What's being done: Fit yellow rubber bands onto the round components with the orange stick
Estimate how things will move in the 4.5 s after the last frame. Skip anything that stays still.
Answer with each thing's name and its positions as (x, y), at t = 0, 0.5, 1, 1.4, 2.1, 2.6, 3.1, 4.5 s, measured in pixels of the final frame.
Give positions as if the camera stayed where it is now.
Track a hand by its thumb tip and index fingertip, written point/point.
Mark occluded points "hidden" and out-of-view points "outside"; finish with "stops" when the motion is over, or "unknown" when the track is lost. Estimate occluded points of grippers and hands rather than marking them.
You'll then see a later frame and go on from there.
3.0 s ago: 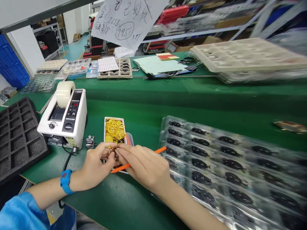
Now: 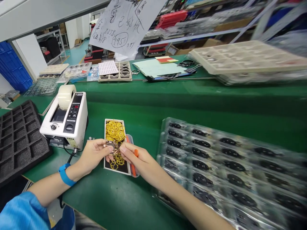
round metal watch case: (112, 148) (115, 152) (119, 142) (119, 143) (117, 150) (118, 151) (115, 151) (124, 136)
orange stick: (136, 154) (143, 161) (146, 155) (144, 150) (134, 146) (134, 147) (132, 148) (141, 140)
left hand: (118, 146)/(114, 152) (106, 159)/(114, 150) (54, 143)/(58, 148) (68, 139)/(68, 149) (115, 149)/(106, 159) (116, 153)/(107, 162) (112, 151)/(104, 159) (90, 171)/(88, 149)
right hand: (120, 144)/(129, 158) (119, 152)/(122, 163) (121, 148)/(124, 153) (125, 145)/(123, 151) (123, 148)/(123, 158) (123, 149)/(123, 158) (121, 149)/(122, 160) (127, 136)/(126, 143)

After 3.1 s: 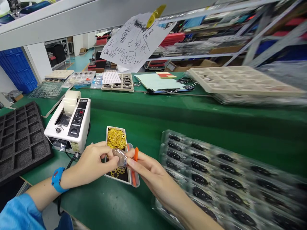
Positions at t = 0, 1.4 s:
round metal watch case: (119, 158) (128, 144)
orange stick: (136, 156) (145, 149)
left hand: (116, 158)/(108, 165) (93, 176)/(93, 153)
right hand: (126, 156)/(125, 167) (132, 144)/(129, 151)

